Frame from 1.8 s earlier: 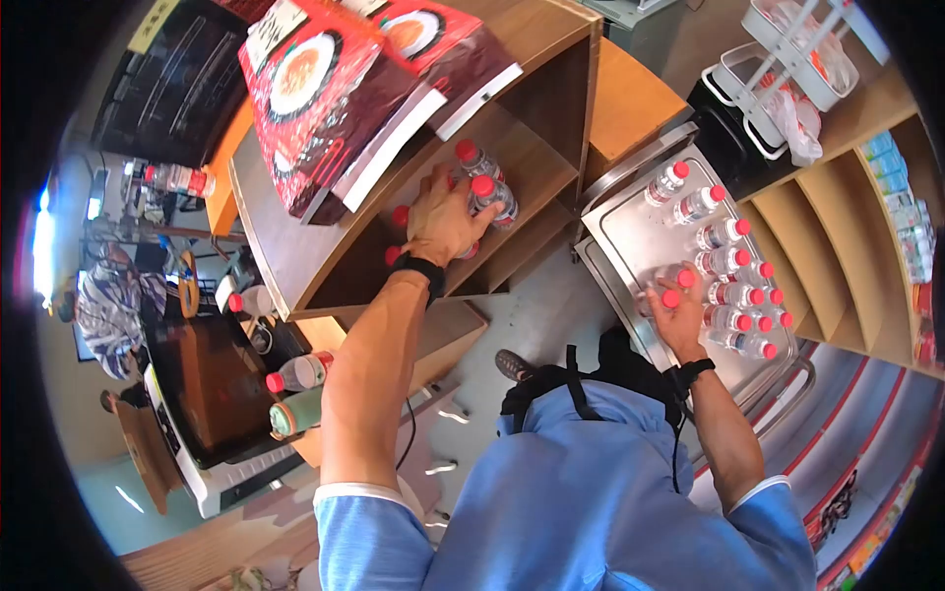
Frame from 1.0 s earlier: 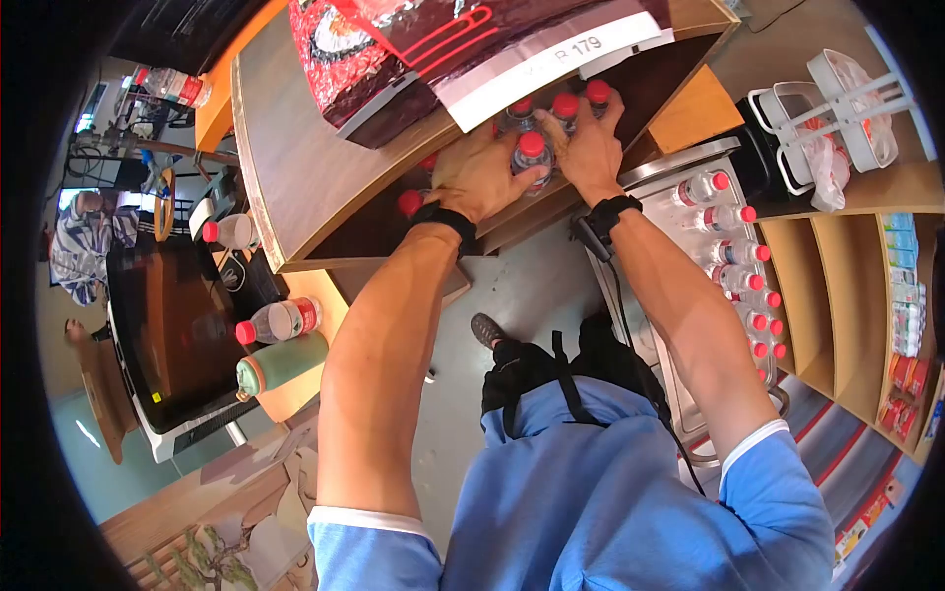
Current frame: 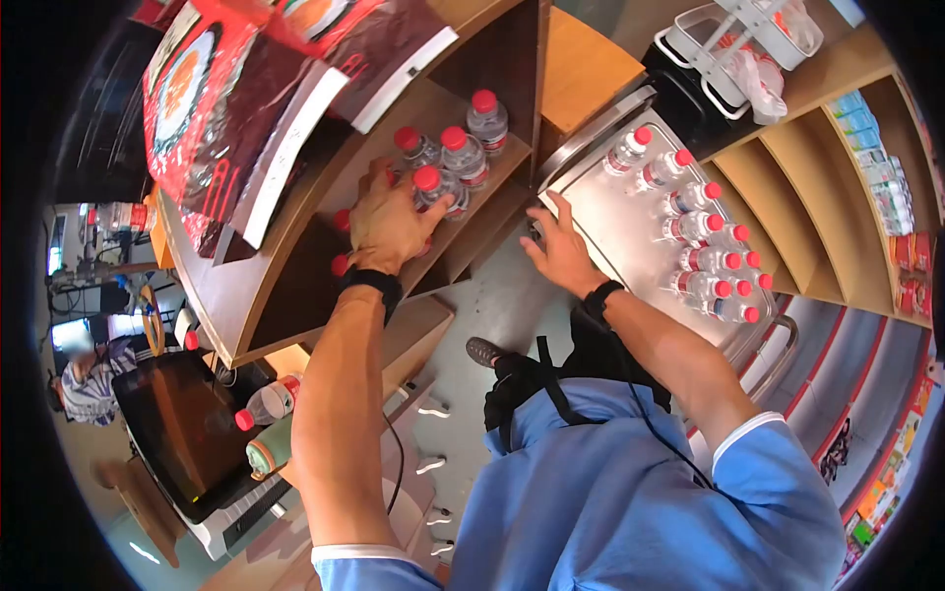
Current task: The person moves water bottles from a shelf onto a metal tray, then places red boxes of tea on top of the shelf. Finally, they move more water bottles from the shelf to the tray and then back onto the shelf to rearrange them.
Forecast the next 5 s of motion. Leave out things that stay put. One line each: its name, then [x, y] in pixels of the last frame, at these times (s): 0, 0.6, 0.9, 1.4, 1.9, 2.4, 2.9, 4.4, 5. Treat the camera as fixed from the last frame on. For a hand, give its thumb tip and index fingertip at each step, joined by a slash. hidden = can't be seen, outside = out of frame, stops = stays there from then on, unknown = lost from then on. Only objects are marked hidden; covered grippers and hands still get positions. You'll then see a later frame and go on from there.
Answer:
pair of red-capped water bottles: [645, 161] [645, 161] [647, 158] [647, 156] [611, 220] [509, 284] [449, 251] [446, 264] [446, 264]
right hand: [526, 242]/[532, 214] [638, 155]/[674, 138] [626, 142]/[656, 148] [635, 136]/[659, 145] [598, 227]/[613, 207] [496, 301]/[506, 288] [429, 270]/[430, 264] [570, 312]/[571, 298] [698, 201]/[712, 183]

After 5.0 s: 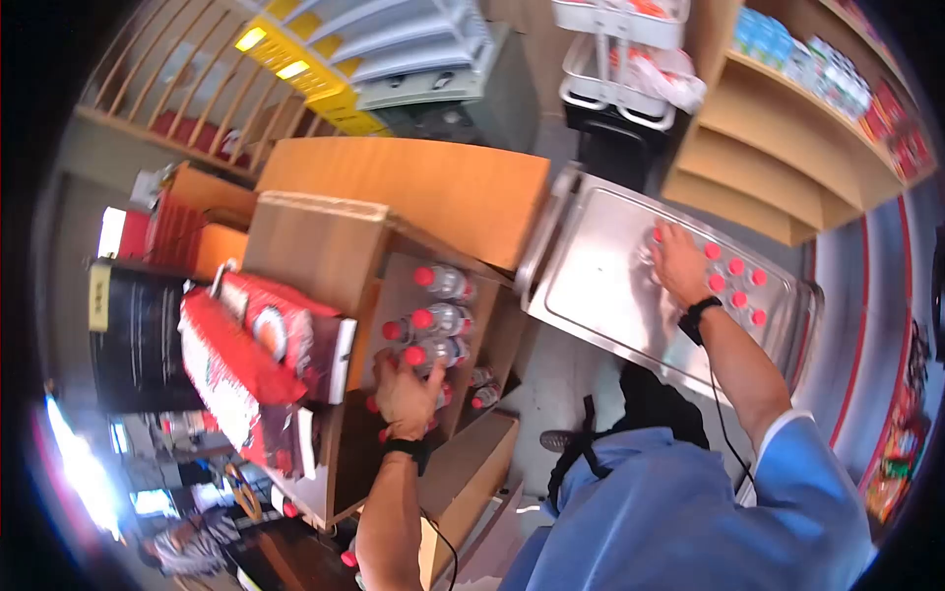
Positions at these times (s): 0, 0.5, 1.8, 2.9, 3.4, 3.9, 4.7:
pair of red-capped water bottles: [661, 245] [643, 295] [487, 388] stops
right hand: [655, 249]/[660, 223] [638, 289]/[650, 276] [475, 370]/[476, 369] [470, 383]/[488, 376] [526, 409]/[542, 400] [626, 378]/[626, 363] [698, 297]/[706, 274]

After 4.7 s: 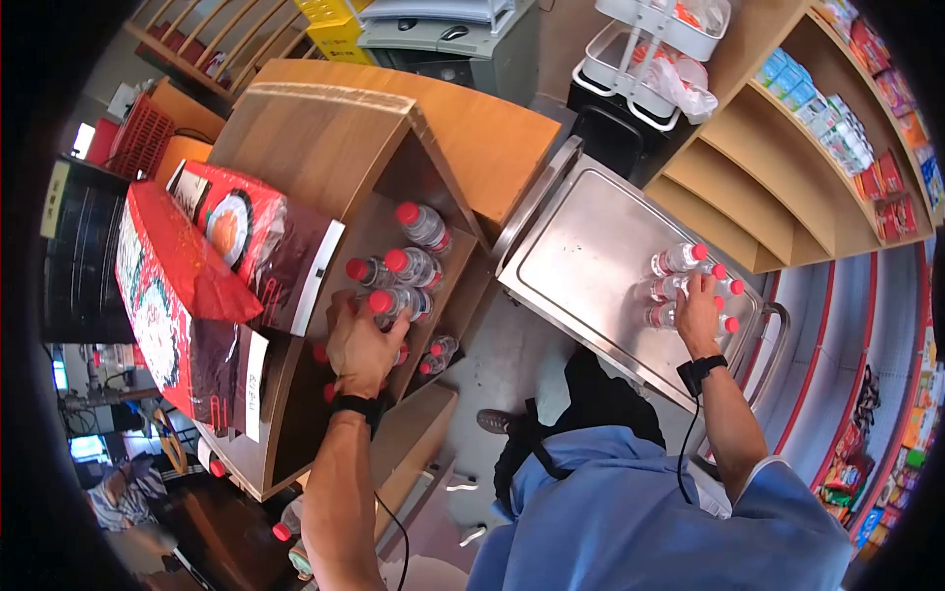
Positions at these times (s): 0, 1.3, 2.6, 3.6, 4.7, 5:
pair of red-capped water bottles: [670, 301] [459, 314] [448, 320] stops
pair of red-capped water bottles: [706, 288] [706, 288] [706, 288] [706, 288] [683, 293] [672, 302]
right hand: [679, 294]/[690, 273] [459, 320]/[456, 306] [426, 311]/[433, 305] [602, 362]/[603, 350] [699, 300]/[705, 285] [686, 314]/[692, 299]

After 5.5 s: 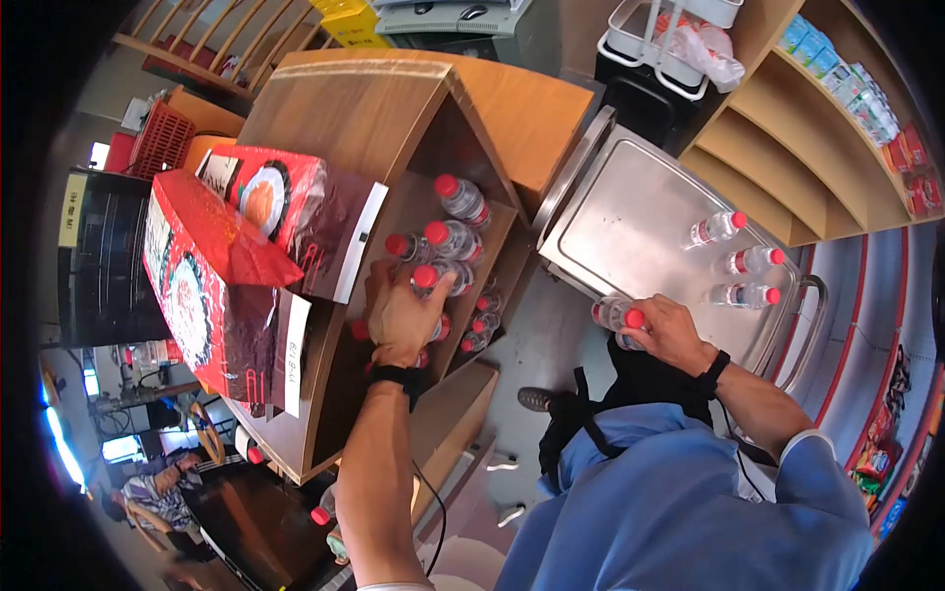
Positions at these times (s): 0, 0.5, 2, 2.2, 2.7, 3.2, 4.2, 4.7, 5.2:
pair of red-capped water bottles: [620, 321] [545, 314] [502, 284] [502, 286] [498, 280] [496, 278] stops
right hand: [626, 334]/[637, 312] [535, 314]/[541, 297] [492, 279]/[502, 283] [493, 296]/[496, 286] [478, 275]/[481, 268] [469, 261]/[474, 252] [575, 342]/[582, 344] [689, 314]/[690, 293] [754, 279]/[767, 252]

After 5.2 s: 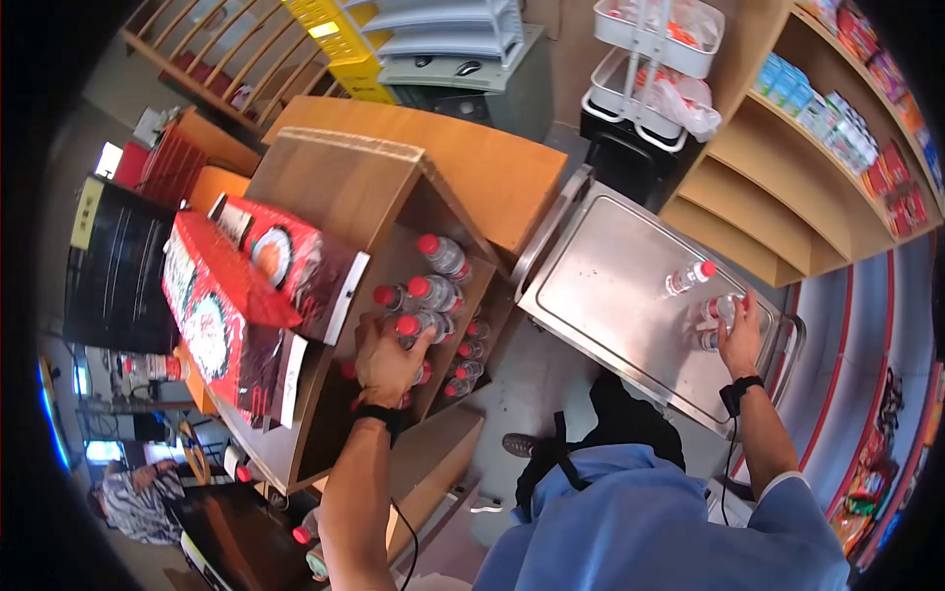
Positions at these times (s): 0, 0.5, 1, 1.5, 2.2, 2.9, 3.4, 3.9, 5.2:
pair of red-capped water bottles: [716, 324] [719, 325] [692, 347] [567, 378] [494, 330] [497, 322] [498, 317] [501, 309] hidden
right hand: [725, 324]/[737, 297] [737, 311]/[750, 296] [700, 334]/[712, 326] [560, 380]/[566, 360] [493, 336]/[492, 322] [466, 302]/[477, 288] [470, 311]/[489, 300] [471, 295]/[492, 296] [664, 284]/[669, 265]

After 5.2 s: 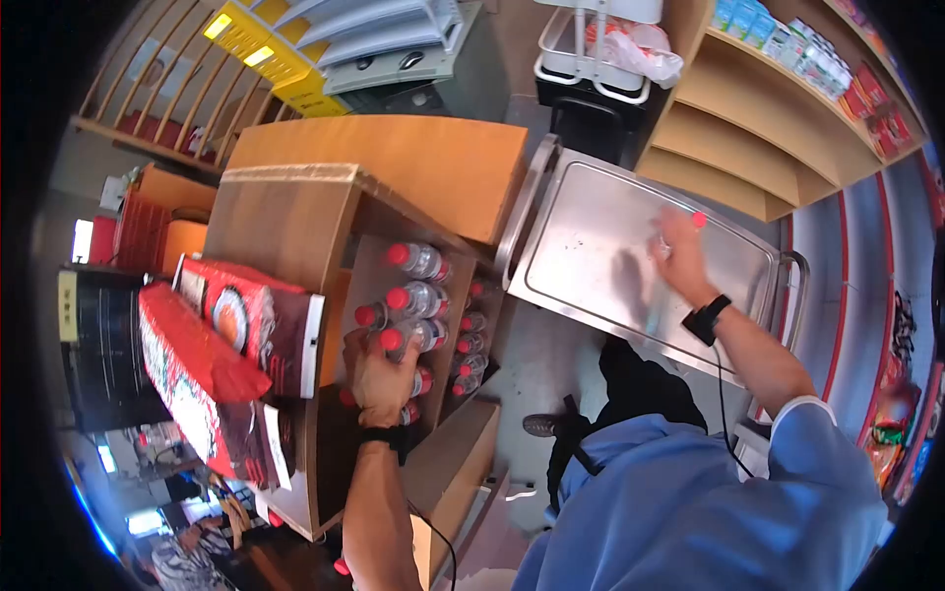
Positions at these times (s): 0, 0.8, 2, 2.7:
red-capped water bottle: [681, 233] [681, 243] [556, 370] [490, 323]
right hand: [654, 245]/[655, 225] [684, 256]/[693, 230] [565, 363]/[574, 370] [484, 330]/[484, 319]

